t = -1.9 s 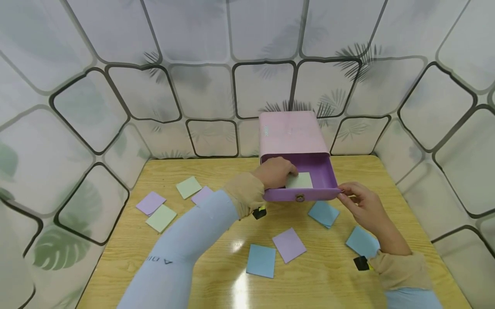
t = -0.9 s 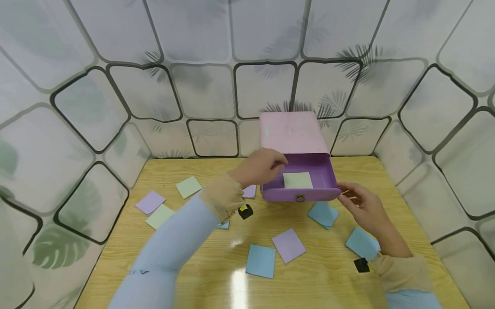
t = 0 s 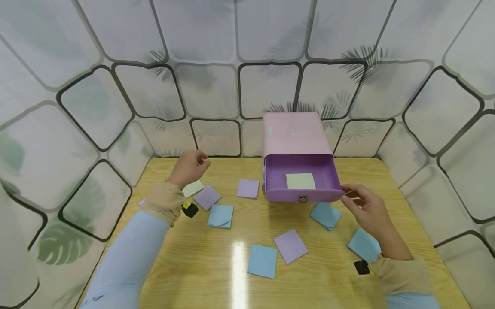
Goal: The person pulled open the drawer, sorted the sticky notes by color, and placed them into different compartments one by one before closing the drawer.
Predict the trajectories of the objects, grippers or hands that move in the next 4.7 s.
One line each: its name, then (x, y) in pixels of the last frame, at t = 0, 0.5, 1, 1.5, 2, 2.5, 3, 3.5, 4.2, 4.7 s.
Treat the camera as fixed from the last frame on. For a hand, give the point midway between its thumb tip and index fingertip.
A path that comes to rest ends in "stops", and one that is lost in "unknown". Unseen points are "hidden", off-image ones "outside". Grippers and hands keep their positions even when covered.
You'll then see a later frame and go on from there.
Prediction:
light green sticky note pad: (193, 188) (193, 188) (193, 188) (193, 188) (193, 188) (192, 186) (193, 185) (195, 178) (229, 165) (255, 163)
left hand: (209, 160) (190, 174) (184, 184) (186, 186) (188, 185) (187, 189) (187, 183) (190, 173) (220, 160) (243, 155)

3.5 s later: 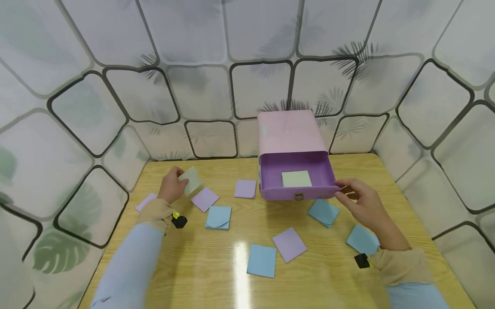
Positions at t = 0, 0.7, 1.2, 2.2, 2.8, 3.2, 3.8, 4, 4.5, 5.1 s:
light green sticky note pad: (189, 180) (221, 166) (244, 163) (286, 168) (296, 170) (298, 173) (297, 175) (297, 176) (298, 178) (299, 180)
left hand: (186, 176) (215, 161) (237, 155) (279, 155) (290, 158) (292, 162) (290, 166) (291, 167) (294, 170) (293, 174)

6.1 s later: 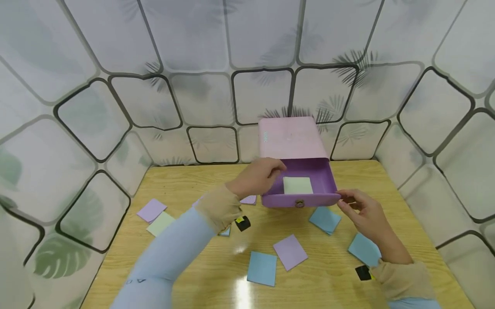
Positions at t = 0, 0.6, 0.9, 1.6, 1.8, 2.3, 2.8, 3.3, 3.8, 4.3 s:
light green sticky note pad: (161, 224) (161, 224) (161, 224) (161, 224) (161, 224) (163, 221) (163, 222) (167, 226) (169, 230) (169, 230)
left hand: (281, 170) (215, 177) (197, 177) (165, 206) (161, 217) (160, 225) (160, 225) (166, 228) stops

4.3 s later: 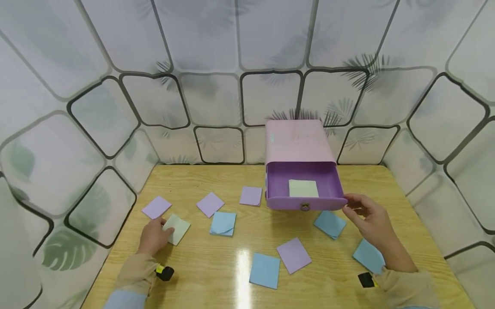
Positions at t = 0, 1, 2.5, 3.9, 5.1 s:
light green sticky note pad: (176, 228) (177, 224) (210, 197) (281, 177) (305, 182)
left hand: (170, 227) (170, 219) (205, 189) (276, 165) (300, 169)

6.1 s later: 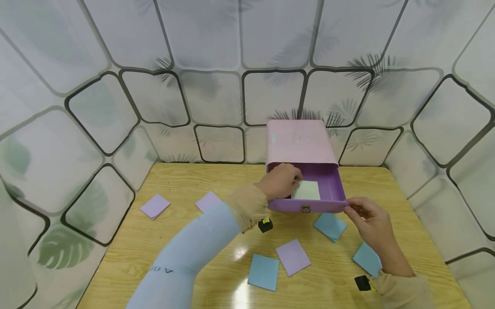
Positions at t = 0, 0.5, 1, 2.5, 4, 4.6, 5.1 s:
purple drawer with metal ring pull: (306, 195) (306, 195) (306, 195) (306, 196) (305, 189) (305, 185) (303, 182)
left hand: (301, 181) (301, 183) (282, 176) (267, 210) (265, 200) (266, 195) (267, 187)
right hand: (345, 207) (345, 207) (347, 204) (347, 207) (347, 198) (345, 191) (342, 183)

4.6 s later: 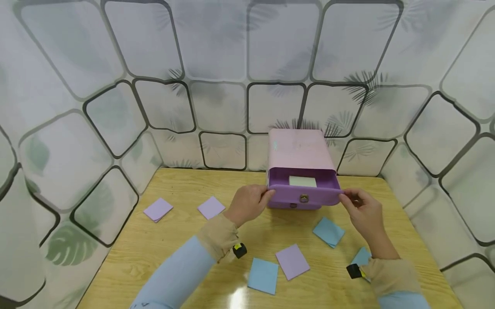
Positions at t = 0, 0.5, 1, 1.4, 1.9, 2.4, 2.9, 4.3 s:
purple drawer with metal ring pull: (304, 189) (302, 186) (302, 181) (301, 178) stops
left hand: (268, 197) (268, 190) (269, 184) (269, 180) (269, 178) (269, 178) (272, 201) (294, 195)
right hand: (342, 195) (340, 188) (337, 180) (336, 176) (333, 170) (331, 168) (316, 152) (308, 153)

